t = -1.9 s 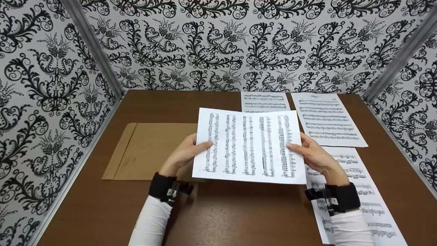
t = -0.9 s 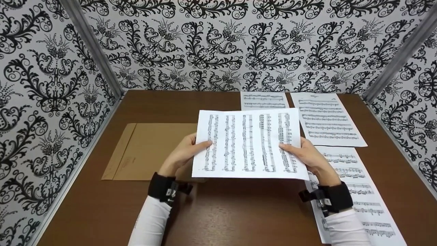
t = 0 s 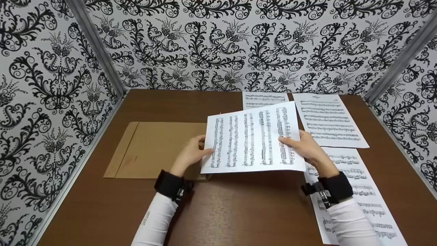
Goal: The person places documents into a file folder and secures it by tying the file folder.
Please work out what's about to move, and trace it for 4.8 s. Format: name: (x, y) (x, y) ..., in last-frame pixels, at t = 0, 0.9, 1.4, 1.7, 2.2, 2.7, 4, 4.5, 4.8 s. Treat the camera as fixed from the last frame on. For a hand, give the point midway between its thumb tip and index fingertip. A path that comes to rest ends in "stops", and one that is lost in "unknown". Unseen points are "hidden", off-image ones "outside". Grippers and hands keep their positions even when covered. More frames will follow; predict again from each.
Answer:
sheet music page: (253, 139) (256, 144) (253, 144) (253, 144) (252, 145) (250, 141) (238, 144) (228, 146) (222, 147)
left hand: (211, 145) (215, 151) (212, 150) (210, 152) (210, 153) stops
right hand: (281, 137) (282, 140) (278, 140) (278, 141) (278, 142) (277, 140) (262, 143) (251, 144) (246, 146)

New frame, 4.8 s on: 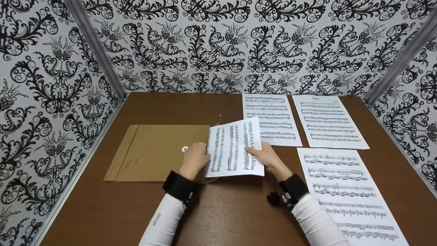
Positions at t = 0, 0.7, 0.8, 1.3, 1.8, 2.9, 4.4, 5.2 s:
sheet music page: (223, 149) (214, 150) stops
right hand: (246, 148) (236, 148) (236, 148) (231, 148) (233, 147) (244, 154) (228, 153) (225, 153)

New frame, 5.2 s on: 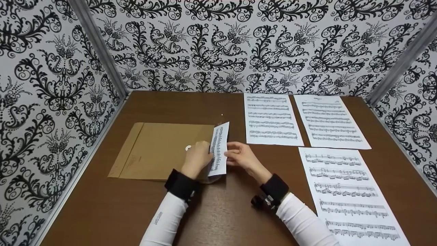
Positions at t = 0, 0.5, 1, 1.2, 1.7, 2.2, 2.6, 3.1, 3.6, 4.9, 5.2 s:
right hand: (227, 152) (223, 154) (221, 156) (220, 157) (216, 157) (213, 156) (211, 155) (210, 154) (209, 155) (216, 157) (220, 157)

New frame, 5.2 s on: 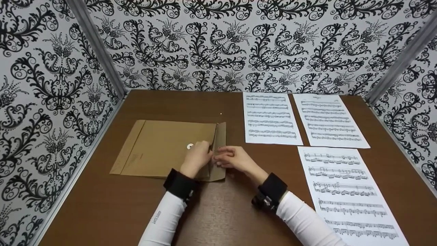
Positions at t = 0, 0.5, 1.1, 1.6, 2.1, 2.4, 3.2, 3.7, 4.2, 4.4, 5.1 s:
sheet music page: (348, 193) (348, 193) (348, 193) (348, 193) (348, 193) (348, 193) (348, 192) (343, 193) (332, 193) (326, 193) (309, 192)
left hand: (211, 154) (212, 157) (214, 162) (233, 165) (256, 174) (265, 182) (274, 207) (270, 207) (266, 206) (264, 206) (259, 202)
right hand: (219, 156) (225, 156) (241, 158) (270, 162) (311, 166) (335, 167) (351, 182) (347, 188) (336, 191) (331, 192) (313, 193)

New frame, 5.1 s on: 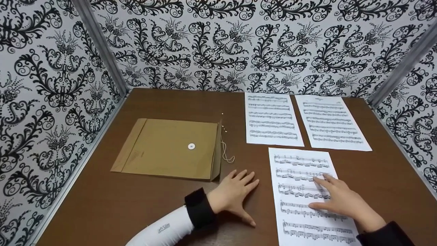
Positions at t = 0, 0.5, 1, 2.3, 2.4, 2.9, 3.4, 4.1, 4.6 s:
sheet music page: (309, 193) (295, 192) (285, 191) (276, 190) stops
left hand: (258, 203) (255, 200) (253, 197) (246, 195) stops
right hand: (313, 195) (299, 194) (288, 192) (290, 177) (292, 173) (299, 162) (301, 160) stops

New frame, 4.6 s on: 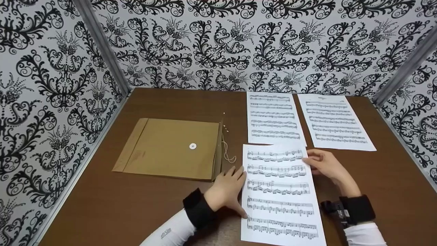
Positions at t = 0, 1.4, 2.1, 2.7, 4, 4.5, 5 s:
sheet music page: (279, 189) (291, 171) (289, 161) (282, 152) (268, 165) (267, 164) (272, 148)
left hand: (248, 196) (254, 193) (251, 178) (240, 152) (226, 146) (226, 145) (224, 140)
right hand: (303, 159) (329, 146) (333, 145) (325, 145) (308, 152) (308, 151) (315, 146)

